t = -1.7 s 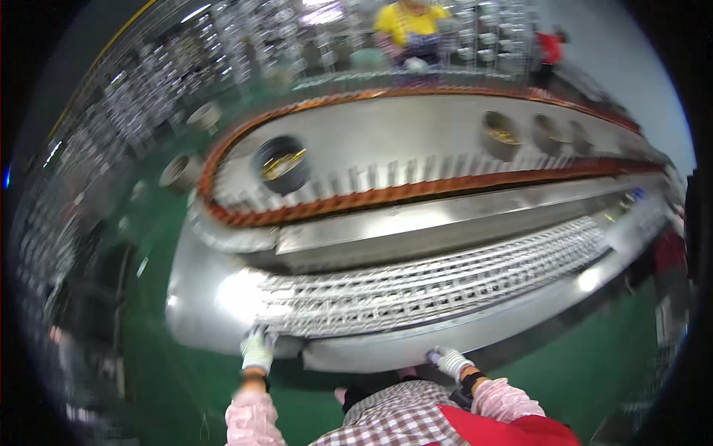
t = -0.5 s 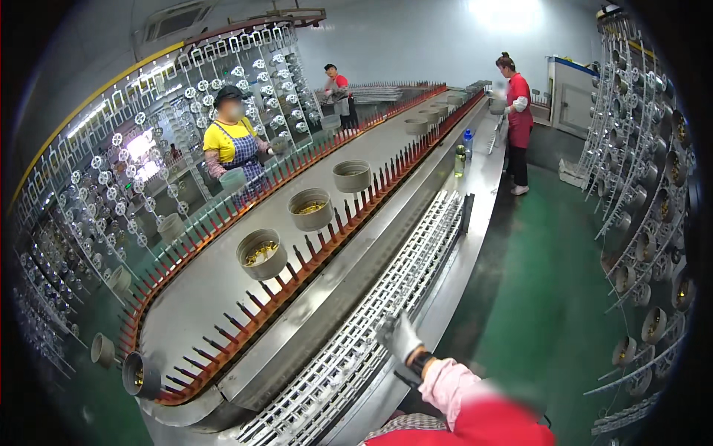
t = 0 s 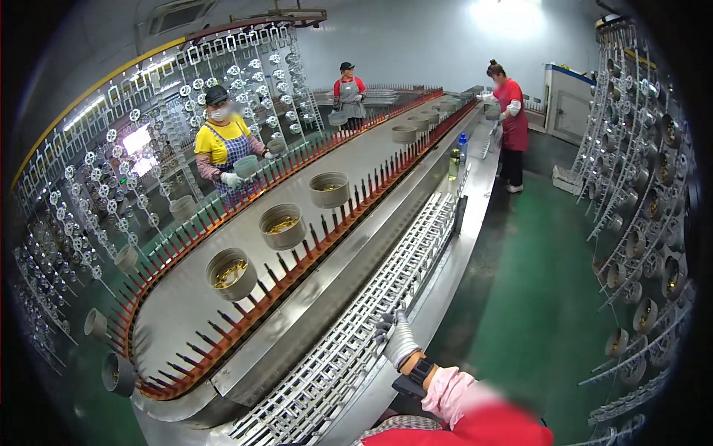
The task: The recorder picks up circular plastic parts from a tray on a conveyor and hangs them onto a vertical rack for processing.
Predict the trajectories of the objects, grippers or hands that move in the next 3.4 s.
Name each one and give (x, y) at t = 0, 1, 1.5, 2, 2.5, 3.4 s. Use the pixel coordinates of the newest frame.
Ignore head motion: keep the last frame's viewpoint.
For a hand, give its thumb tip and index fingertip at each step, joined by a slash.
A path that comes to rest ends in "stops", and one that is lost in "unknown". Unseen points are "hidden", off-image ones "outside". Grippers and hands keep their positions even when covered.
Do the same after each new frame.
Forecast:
long metal peg rack: (390, 340) (397, 321) (403, 301) (405, 293) (393, 309) (402, 287)
beige round plastic part: (282, 226) (282, 226) (282, 226) (284, 181) (218, 345) (357, 303)
left hand: outside (287, 436)/(280, 432) (307, 264)/(290, 261) (261, 243)/(253, 237) (238, 325)/(239, 328) (371, 351)/(363, 344)
right hand: (404, 308)/(389, 317) (419, 277)/(416, 274) (401, 247)/(401, 246) (405, 233)/(407, 234) (405, 227)/(411, 229) (405, 225)/(409, 228)

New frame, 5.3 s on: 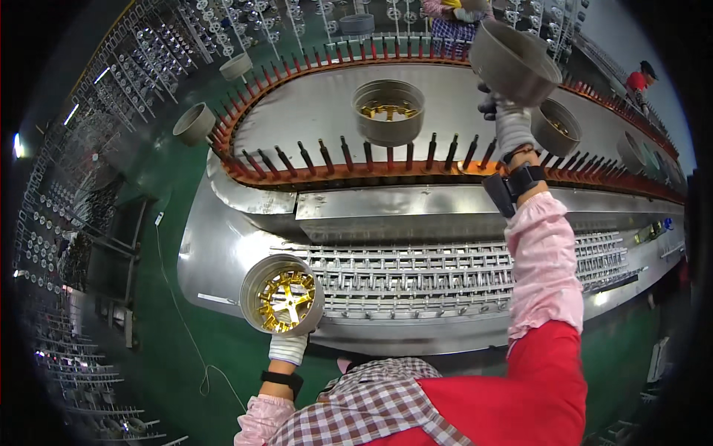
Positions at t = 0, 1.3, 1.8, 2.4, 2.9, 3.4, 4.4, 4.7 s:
long metal peg rack: (429, 316) (481, 309) (502, 313) (541, 306) (530, 308) (532, 312) (621, 281) (631, 280)
beige round plastic part: (283, 295) (299, 287) (300, 266) (334, 284) (371, 321) (394, 319) (537, 298) (586, 278)
beige round plastic part: (515, 64) (406, 294) (405, 298) (438, 301) (458, 316) (477, 309) (600, 283) (630, 274)
green round plastic part: (633, 154) (633, 154) (633, 154) (633, 154) (602, 144) (645, 149) (603, 259) (621, 250)
left hand: (298, 318)/(297, 302) (328, 308)/(328, 296) (344, 299)/(341, 291) (360, 316)/(353, 312) (396, 339)/(388, 337) (407, 346)/(402, 337) (523, 330)/(503, 332) (563, 334)/(541, 331)
right hand: (492, 104)/(487, 96) (391, 316)/(394, 302) (404, 325)/(403, 310) (597, 214)/(593, 206) (584, 156)/(583, 155) (622, 177)/(619, 172) (570, 270)/(568, 259) (586, 272)/(584, 263)

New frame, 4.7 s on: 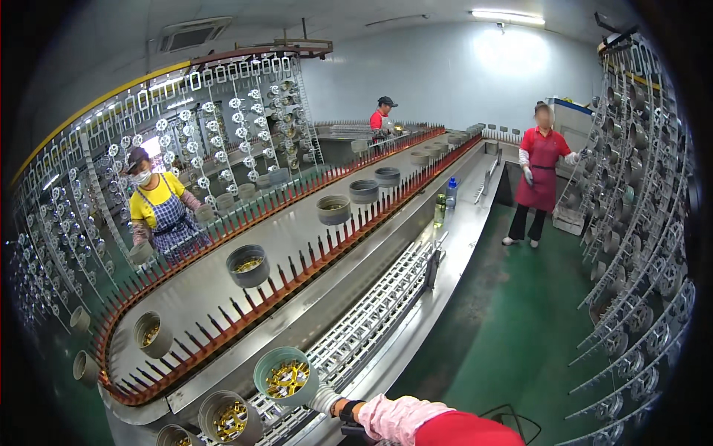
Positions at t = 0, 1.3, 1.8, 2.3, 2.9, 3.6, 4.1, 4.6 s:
long metal peg rack: (362, 368) (391, 336) (391, 323) (386, 330) (388, 321) (393, 320) (399, 321) (397, 313)
beige round plastic part: (176, 437) (256, 422) (268, 399) (262, 406) (263, 394) (311, 349) (328, 330) (315, 315)
beige round plastic part: (230, 419) (294, 408) (300, 383) (299, 379) (300, 362) (328, 340) (342, 330) (332, 317)
green round plastic part: (286, 376) (351, 345) (358, 320) (360, 319) (361, 306) (381, 285) (389, 275) (382, 269)
blue-grey round plastic part: (363, 191) (350, 209) (383, 204) (400, 271) (397, 271) (399, 270) (404, 268) (402, 261)
left hand: outside (369, 377)/(361, 377) (371, 353)/(364, 353) (371, 348)/(365, 348) (378, 345)/(372, 345) (409, 305)/(404, 307) (409, 302)/(404, 308) (409, 308)/(401, 309)
right hand: (300, 397)/(294, 392) (353, 229)/(353, 229) (387, 235)/(380, 230) (398, 301)/(387, 296) (398, 298)/(390, 292) (417, 202)/(412, 199) (395, 199)/(394, 194) (378, 200)/(374, 199)

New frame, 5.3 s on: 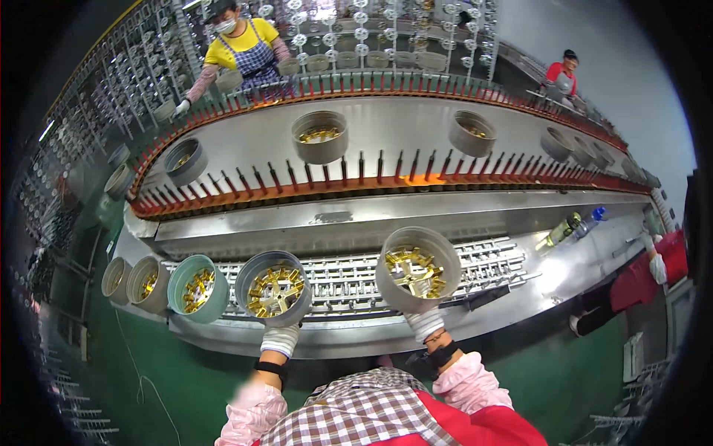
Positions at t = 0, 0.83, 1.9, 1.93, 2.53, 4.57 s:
long metal peg rack: (284, 321) (289, 315) (335, 324) (335, 326) (340, 331) (479, 273)
beige round plastic part: (117, 280) (121, 277) (164, 276) (163, 280) (171, 300) (330, 268)
beige round plastic part: (148, 283) (153, 281) (193, 286) (193, 290) (202, 311) (381, 263)
green round plastic part: (198, 288) (203, 285) (237, 298) (237, 301) (247, 320) (438, 254)
blue-grey round plastic part: (273, 288) (272, 285) (297, 305) (298, 308) (305, 325) (498, 244)
beige round plastic part: (418, 269) (422, 280) (404, 305) (405, 307) (404, 319) hidden
beige round plastic part: (579, 151) (579, 151) (555, 144) (551, 144) (567, 115) hidden
left hand: (294, 321)/(295, 317) (290, 315)/(289, 306) (330, 329)/(328, 321) (333, 330)/(330, 322) (337, 337)/(333, 337) (482, 277)/(474, 280)
right hand: (402, 301)/(403, 286) (388, 313)/(388, 299) (541, 170)/(545, 166) (540, 166)/(543, 162) (546, 128)/(542, 126) (558, 271)/(554, 268)

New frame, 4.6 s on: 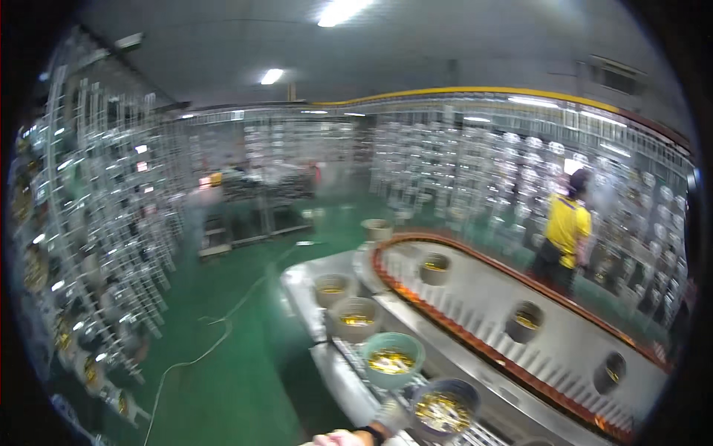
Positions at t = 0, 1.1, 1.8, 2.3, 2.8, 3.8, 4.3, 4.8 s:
long metal peg rack: (407, 407) (200, 365) (124, 254) (110, 222) (108, 209) (101, 225) (101, 267) hidden
beige round plastic part: (333, 290) (153, 139) (114, 115) (115, 113) (113, 108) (108, 129) hidden hidden
beige round plastic part: (355, 319) (196, 244) (127, 166) (120, 150) (117, 139) (111, 167) hidden hidden
green round plastic part: (392, 359) (261, 363) (146, 226) (129, 196) (124, 180) (118, 207) (103, 213) hidden
blue-grey round plastic part: (444, 410) (322, 444) (169, 284) (143, 242) (136, 224) (129, 244) (112, 252) hidden
beige round plastic part: hidden hidden (196, 338) (161, 291) (154, 272) (143, 276) (132, 289) hidden
beige round plastic part: hidden hidden (193, 358) (164, 307) (161, 289) (149, 284) (147, 306) hidden
left hand: (405, 412)/(398, 407) (211, 388)/(234, 395) (123, 245)/(133, 257) (107, 210)/(115, 217) (105, 194)/(111, 199) (101, 219)/(103, 223) (83, 235)/(81, 231) unknown
right hand: outside outside outside (306, 431)/(312, 430) (292, 413)/(299, 411) (272, 382)/(278, 383) (256, 363)/(264, 367) (264, 367)/(271, 369)

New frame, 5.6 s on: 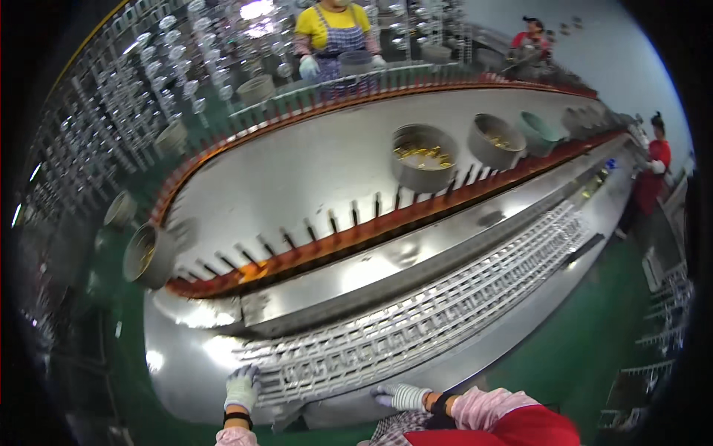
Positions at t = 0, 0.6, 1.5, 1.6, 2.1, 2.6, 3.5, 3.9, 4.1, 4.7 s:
long metal peg rack: (446, 346) (454, 336) (449, 351) (450, 354) (448, 348) (442, 339) (431, 346) (412, 344) (412, 341) (432, 344)
beige round plastic part: (496, 140) (496, 140) (496, 140) (496, 140) (496, 140) (496, 140) (236, 214) (141, 310) (165, 335) (334, 341)
left hand: (257, 383)/(254, 369) (258, 361)/(258, 354) (279, 439)/(277, 428) (283, 439)/(279, 428) (276, 425)/(275, 414) (285, 394)/(279, 385) (254, 251)/(250, 245) (175, 333)/(186, 331) (193, 370)/(198, 354) (347, 387)/(344, 374)
right hand: (378, 400)/(374, 392) (388, 388)/(386, 378) (493, 341)/(466, 331) (493, 348)/(466, 335) (482, 343)/(456, 331) (483, 329)/(469, 320) (469, 315)/(460, 311) (474, 311)/(466, 306) (476, 311)/(468, 305) (467, 308)/(463, 305)

